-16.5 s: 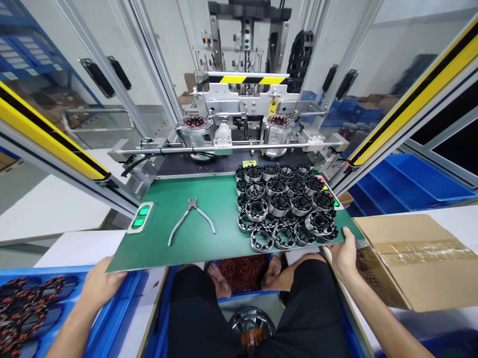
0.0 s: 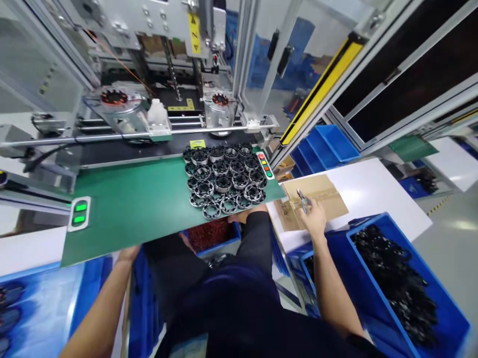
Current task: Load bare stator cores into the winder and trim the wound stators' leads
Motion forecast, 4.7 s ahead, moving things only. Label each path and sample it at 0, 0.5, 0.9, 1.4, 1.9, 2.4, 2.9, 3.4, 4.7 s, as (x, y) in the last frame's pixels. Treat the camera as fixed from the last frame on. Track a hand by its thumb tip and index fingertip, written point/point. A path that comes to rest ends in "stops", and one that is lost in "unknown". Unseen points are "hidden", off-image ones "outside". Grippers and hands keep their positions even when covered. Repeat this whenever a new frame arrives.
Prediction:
copper-wound stator: (114, 97) (114, 97) (133, 108) (136, 111) (106, 105) (128, 185) (104, 192) stops
copper-wound stator: (220, 99) (220, 99) (224, 107) (221, 108) (224, 101) (156, 160) (130, 182) stops
bare stator core: (229, 205) (229, 205) (229, 205) (229, 205) (229, 205) (229, 205) (229, 205) (233, 204) (232, 215)
bare stator core: (211, 209) (211, 209) (211, 209) (211, 209) (211, 209) (211, 209) (211, 209) (211, 209) (202, 237)
right hand: (280, 205)/(284, 196) (281, 191)/(280, 184) (209, 121)/(205, 97) (205, 132)/(208, 124) (202, 125)/(207, 117) (138, 181)/(143, 176) (145, 170)/(137, 160) (214, 212)/(212, 207) (219, 238)/(201, 195)

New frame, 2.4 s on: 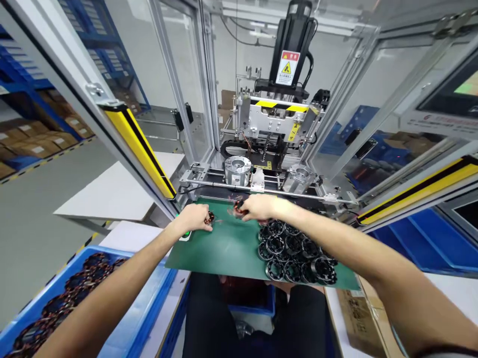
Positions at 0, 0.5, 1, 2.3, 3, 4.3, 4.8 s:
copper-wound stator: (209, 218) (198, 218) stops
copper-wound stator: (240, 208) (215, 216) stops
bare stator core: (293, 271) (293, 271) (298, 279) (329, 307) (312, 290) (308, 158) (307, 162)
bare stator core: (274, 268) (274, 268) (273, 273) (285, 312) (284, 302) (249, 276) (228, 275)
left hand: (191, 228)/(183, 223) (185, 230)/(186, 217) (254, 272)/(255, 261) (284, 333)/(268, 321) (283, 316)/(263, 312) (243, 280)/(225, 254) (215, 269)/(213, 256)
right hand: (224, 220)/(226, 216) (233, 215)/(228, 204) (276, 279)/(274, 270) (324, 332)/(295, 266) (301, 304)/(284, 264) (278, 169)/(281, 152) (285, 175)/(282, 161)

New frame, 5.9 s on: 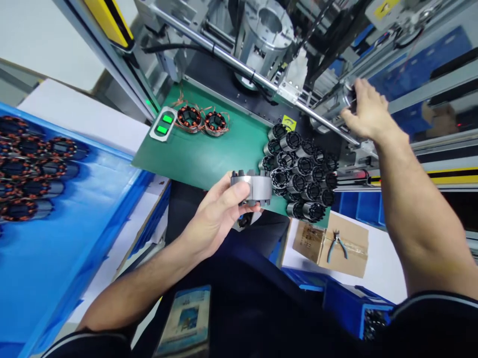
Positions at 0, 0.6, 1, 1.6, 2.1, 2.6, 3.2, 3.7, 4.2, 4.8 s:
bare stator core: (351, 96) (372, 89) (372, 89) (372, 89) (372, 89) (372, 89) (346, 105) (355, 114) stops
bare stator core: (251, 188) (264, 133) outside outside (269, 16) (271, 28) (273, 44) stops
left hand: (229, 179)/(230, 180) (222, 168)/(203, 136) (205, 162)/(200, 156) (203, 160)/(199, 160) (201, 160)/(198, 163) (198, 160)/(196, 163) (195, 160)/(194, 162) (198, 157)/(194, 161) (202, 163)/(197, 165) (192, 178)/(198, 173)
right hand: (322, 107)/(338, 73) (243, 151)/(229, 117) (252, 22)/outside (249, 36)/(253, 3) outside unknown

